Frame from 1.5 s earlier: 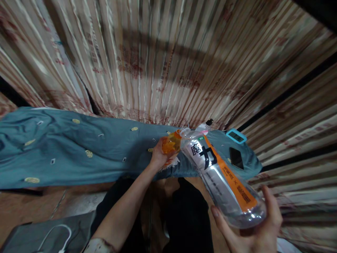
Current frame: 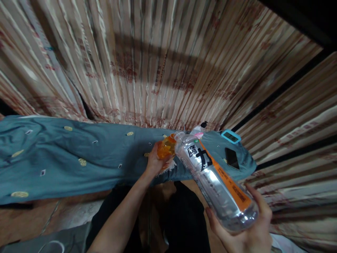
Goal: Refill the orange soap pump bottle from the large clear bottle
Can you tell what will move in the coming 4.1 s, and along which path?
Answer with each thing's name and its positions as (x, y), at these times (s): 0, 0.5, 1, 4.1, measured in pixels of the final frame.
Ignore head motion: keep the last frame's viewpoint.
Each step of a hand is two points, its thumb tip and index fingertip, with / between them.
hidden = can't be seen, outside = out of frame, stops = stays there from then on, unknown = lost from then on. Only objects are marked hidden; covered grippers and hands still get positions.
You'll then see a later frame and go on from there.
left hand: (172, 155)/(164, 143) (172, 155)/(164, 143) (173, 154)/(164, 143) (152, 173)/(148, 158)

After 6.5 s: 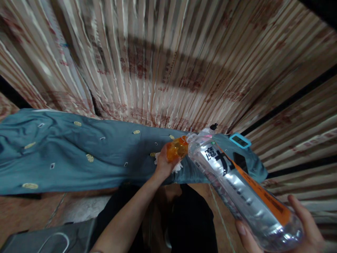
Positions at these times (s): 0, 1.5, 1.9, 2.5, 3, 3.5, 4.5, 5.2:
right hand: (235, 214)/(300, 201) (234, 215)/(300, 201) (231, 215)/(299, 200) (232, 215)/(301, 202) (230, 215)/(299, 202) (228, 217)/(296, 202) (231, 213)/(296, 199) (238, 211)/(292, 191)

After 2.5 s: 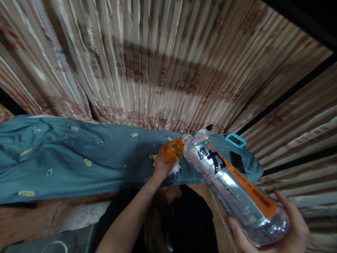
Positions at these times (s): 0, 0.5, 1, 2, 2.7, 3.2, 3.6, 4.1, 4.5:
right hand: (227, 211)/(287, 194) (226, 212)/(286, 195) (224, 213)/(284, 195) (227, 210)/(283, 192) (232, 207)/(279, 185) (232, 206)/(279, 183) (233, 205)/(279, 182) (233, 205)/(280, 182) (234, 206)/(283, 182)

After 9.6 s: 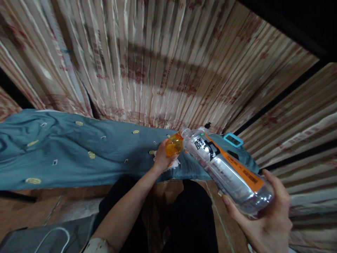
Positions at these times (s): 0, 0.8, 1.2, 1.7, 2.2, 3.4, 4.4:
right hand: (222, 193)/(269, 169) (225, 191)/(269, 169) (225, 188)/(267, 166) (226, 191)/(269, 169) (227, 192)/(272, 169) (225, 195)/(269, 173) (230, 193)/(272, 170)

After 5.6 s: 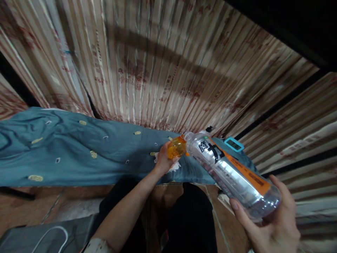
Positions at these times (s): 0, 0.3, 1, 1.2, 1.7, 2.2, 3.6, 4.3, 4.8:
right hand: (229, 197)/(273, 175) (226, 201)/(279, 182) (225, 201)/(277, 185) (224, 201)/(280, 187) (227, 201)/(285, 189) (228, 200)/(284, 188) (227, 199)/(276, 185) stops

